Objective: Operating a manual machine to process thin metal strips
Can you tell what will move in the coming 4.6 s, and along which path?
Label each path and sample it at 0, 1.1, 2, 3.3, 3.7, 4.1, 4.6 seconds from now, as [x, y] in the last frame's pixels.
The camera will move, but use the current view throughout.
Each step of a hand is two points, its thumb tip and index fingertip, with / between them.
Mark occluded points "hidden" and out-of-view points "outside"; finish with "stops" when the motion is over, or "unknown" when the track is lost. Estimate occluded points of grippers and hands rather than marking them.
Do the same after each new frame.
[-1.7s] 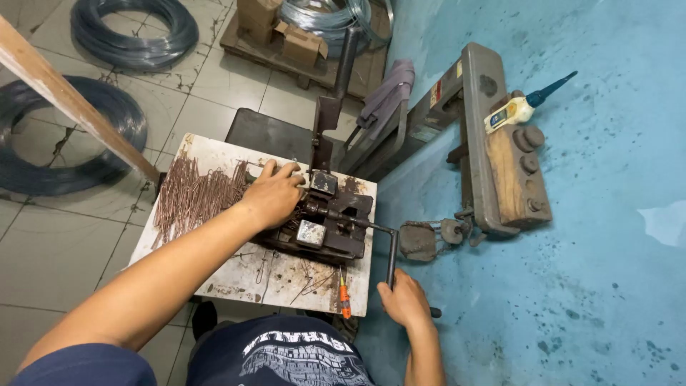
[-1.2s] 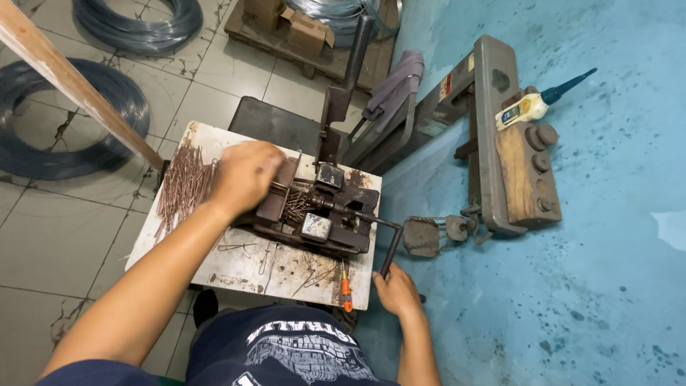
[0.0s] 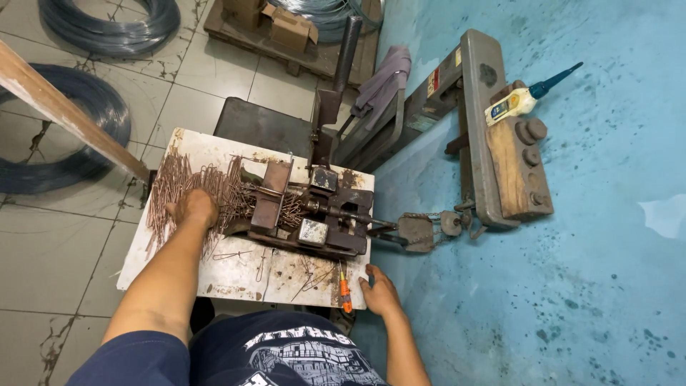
black metal hand crank: [382, 234] [386, 235] [386, 235] [386, 235] [386, 235] [386, 229] [386, 201]
thin bent copper wire strip: hidden [203, 167] [289, 216] [292, 202] [293, 201] stops
left hand: [204, 204]/[208, 211] [207, 166]/[204, 164] [294, 220]/[293, 208] [297, 218]/[296, 203] [281, 214]/[291, 204] [279, 210]/[290, 202] [282, 225]/[300, 192]
right hand: [361, 279]/[367, 267] [361, 282]/[365, 272] [321, 243]/[318, 239] [314, 223]/[314, 223] [330, 250]/[323, 243] [375, 236]/[379, 229] [377, 234]/[388, 199]

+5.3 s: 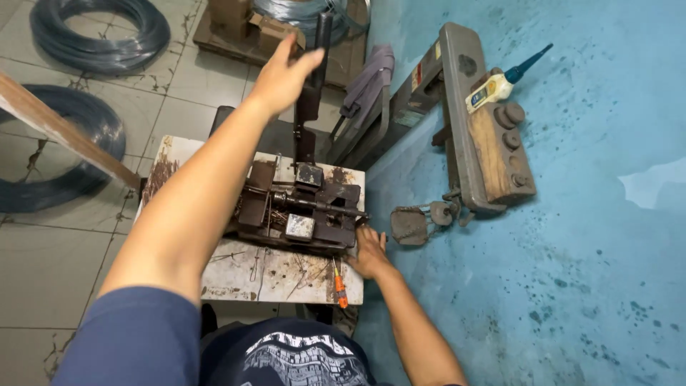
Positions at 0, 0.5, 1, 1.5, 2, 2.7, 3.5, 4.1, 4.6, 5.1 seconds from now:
black metal hand crank: [362, 223] [365, 249] [378, 181] [359, 244] [372, 184] [379, 187] [378, 192] [359, 238] [384, 199] [381, 187]
hinged clamp lever with black handle: [317, 75] [313, 219] [308, 230] [306, 230] [307, 229] [305, 227] [305, 226] [307, 225] [306, 225] [308, 218]
left hand: [322, 52]/[292, 30] [341, 217]/[325, 226] [324, 300]/[311, 293] [315, 291]/[307, 293] [313, 294]/[305, 294] [312, 295]/[305, 294] [314, 292]/[308, 292] [314, 291]/[310, 290] [315, 293]/[311, 292] [322, 282]/[316, 284]
right hand: [345, 257]/[357, 227] [370, 297]/[371, 285] [393, 159]/[396, 143] [358, 286]/[358, 273] [381, 162]/[383, 150] [410, 176]/[413, 170] [414, 191]/[411, 186] [350, 277]/[359, 269] [411, 200]/[409, 200] [397, 162]/[412, 170]

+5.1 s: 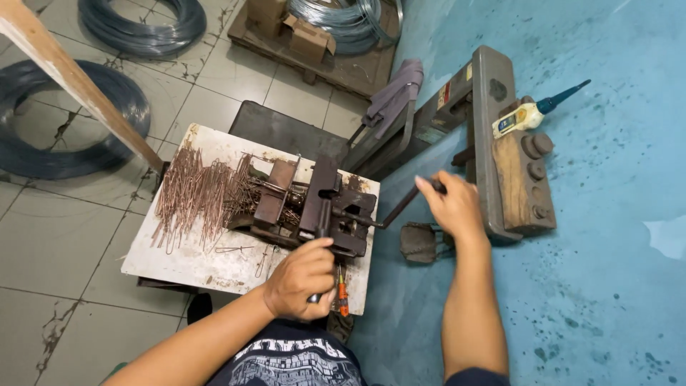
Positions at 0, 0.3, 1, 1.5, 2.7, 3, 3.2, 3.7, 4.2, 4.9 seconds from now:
black metal hand crank: [401, 205] [412, 256] [385, 256] [381, 243] [391, 218] stops
hinged clamp lever with black handle: [323, 225] [347, 170] [348, 92] [348, 84] stops
thin bent copper wire strip: hidden hidden hidden hidden [247, 152] [291, 196] [308, 196] [306, 192] [299, 194] [293, 192]
left hand: [329, 292]/[323, 293] [384, 164]/[366, 162] [349, 99]/[340, 64] [226, 169]/[220, 164] [234, 147]/[238, 129] [265, 181]/[267, 168] [266, 189]/[268, 174] [274, 203]/[282, 189] [291, 220]/[292, 195] [282, 205]/[290, 199]
right hand: [418, 181]/[432, 191] [411, 282]/[428, 288] [363, 282]/[379, 280] [359, 270]/[377, 260] [326, 241]/[328, 229] [324, 230]/[321, 227] [345, 221]/[343, 220] [349, 211]/[346, 211] [329, 211]/[326, 213] [346, 239]/[340, 230]

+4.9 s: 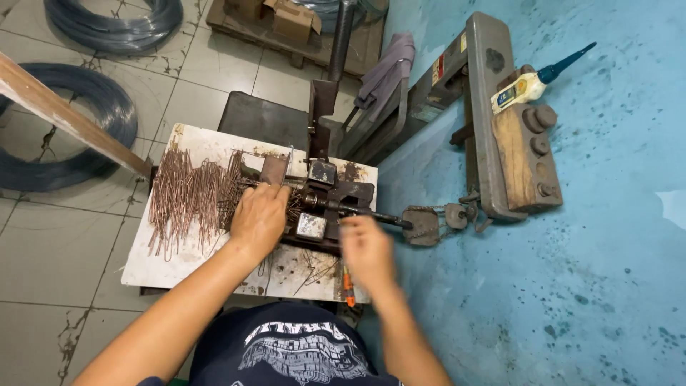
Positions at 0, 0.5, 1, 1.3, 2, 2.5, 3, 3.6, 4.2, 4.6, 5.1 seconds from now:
black metal hand crank: [397, 222] [382, 219] [380, 218] [374, 224] [402, 238] [380, 199] [385, 246] [375, 223] [378, 192] [391, 240] [378, 220]
hinged clamp lever with black handle: [334, 72] [334, 72] [334, 72] [334, 72] [331, 218] [320, 226] stops
thin bent copper wire strip: [287, 192] [290, 189] [289, 193] [275, 186] stops
left hand: [278, 204]/[286, 197] [276, 202]/[290, 184] [279, 216]/[297, 179] [306, 163]/[299, 136] [367, 221]/[343, 232] [339, 308]/[323, 293] [331, 299]/[323, 295] [329, 298]/[324, 293] [330, 295]/[322, 293] [328, 298]/[318, 296] [330, 296]/[324, 292]
right hand: [347, 234]/[340, 226] [375, 229]/[377, 230] [373, 240]/[377, 237] [360, 265]/[369, 237] [423, 272]/[421, 257] [383, 191]/[379, 180] [396, 299]/[397, 290] [364, 253]/[373, 251] [383, 181]/[379, 176] [413, 292]/[417, 283] [372, 238]/[385, 240]

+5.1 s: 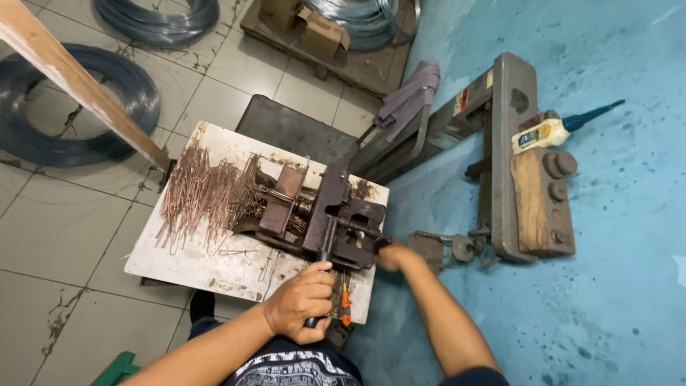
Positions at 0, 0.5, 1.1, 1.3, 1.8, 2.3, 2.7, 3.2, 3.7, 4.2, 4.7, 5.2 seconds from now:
black metal hand crank: [381, 246] [412, 226] [377, 252] [381, 268] [394, 274] [390, 269] [387, 262] [385, 262] [386, 264] [386, 262] [396, 249] [396, 249]
hinged clamp lever with black handle: [326, 242] [326, 242] [323, 244] [328, 237] [364, 136] [361, 103] [360, 94] stops
thin bent copper wire strip: hidden hidden hidden hidden hidden hidden hidden hidden hidden [201, 163] [260, 193] [306, 224]
left hand: [325, 319]/[320, 314] [322, 322]/[320, 318] [322, 321]/[317, 317] [334, 318]/[324, 314] [405, 137]/[378, 136] [372, 120]/[361, 82] [333, 112]/[333, 92] [225, 197]/[219, 193] [224, 191]/[218, 191] [208, 166]/[204, 164] [252, 193]/[250, 168] [266, 213]/[270, 195]
right hand: [371, 260]/[384, 263] [444, 226]/[444, 212] [346, 279]/[355, 268] [356, 294]/[371, 329] [373, 298]/[383, 325] [369, 286]/[381, 307] [366, 277]/[370, 277] [363, 280]/[371, 278] [363, 284]/[370, 281] [363, 283]/[372, 279] [331, 283]/[331, 265] [344, 244]/[345, 244]

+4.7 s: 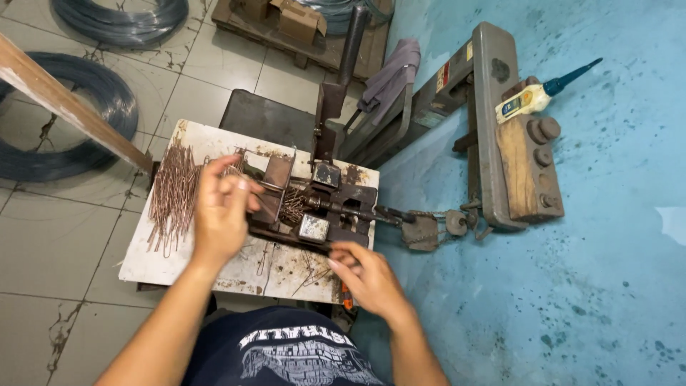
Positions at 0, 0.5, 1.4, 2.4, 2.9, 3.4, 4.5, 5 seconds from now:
black metal hand crank: [394, 218] [394, 218] [394, 218] [384, 221] [384, 200] [375, 240] [381, 201] [378, 254]
hinged clamp lever with black handle: [344, 75] [344, 75] [344, 75] [344, 75] [344, 75] [344, 75] [321, 228] [322, 227]
thin bent copper wire strip: [252, 180] [302, 209] [299, 201] [289, 192] [291, 193] [280, 188] stops
left hand: [245, 182]/[240, 158] [261, 203]/[263, 185] [291, 212]/[293, 195] [283, 215]/[288, 192] [282, 217]/[299, 182] [338, 94]/[321, 64] [334, 312]/[323, 296] [332, 308]/[315, 301]
right hand: [333, 265]/[331, 248] [342, 226]/[343, 227] [315, 220]/[315, 221] [375, 232]/[373, 220] [375, 235]/[384, 195] [356, 282]/[364, 259] [384, 197]/[387, 176] [373, 304]/[378, 299]

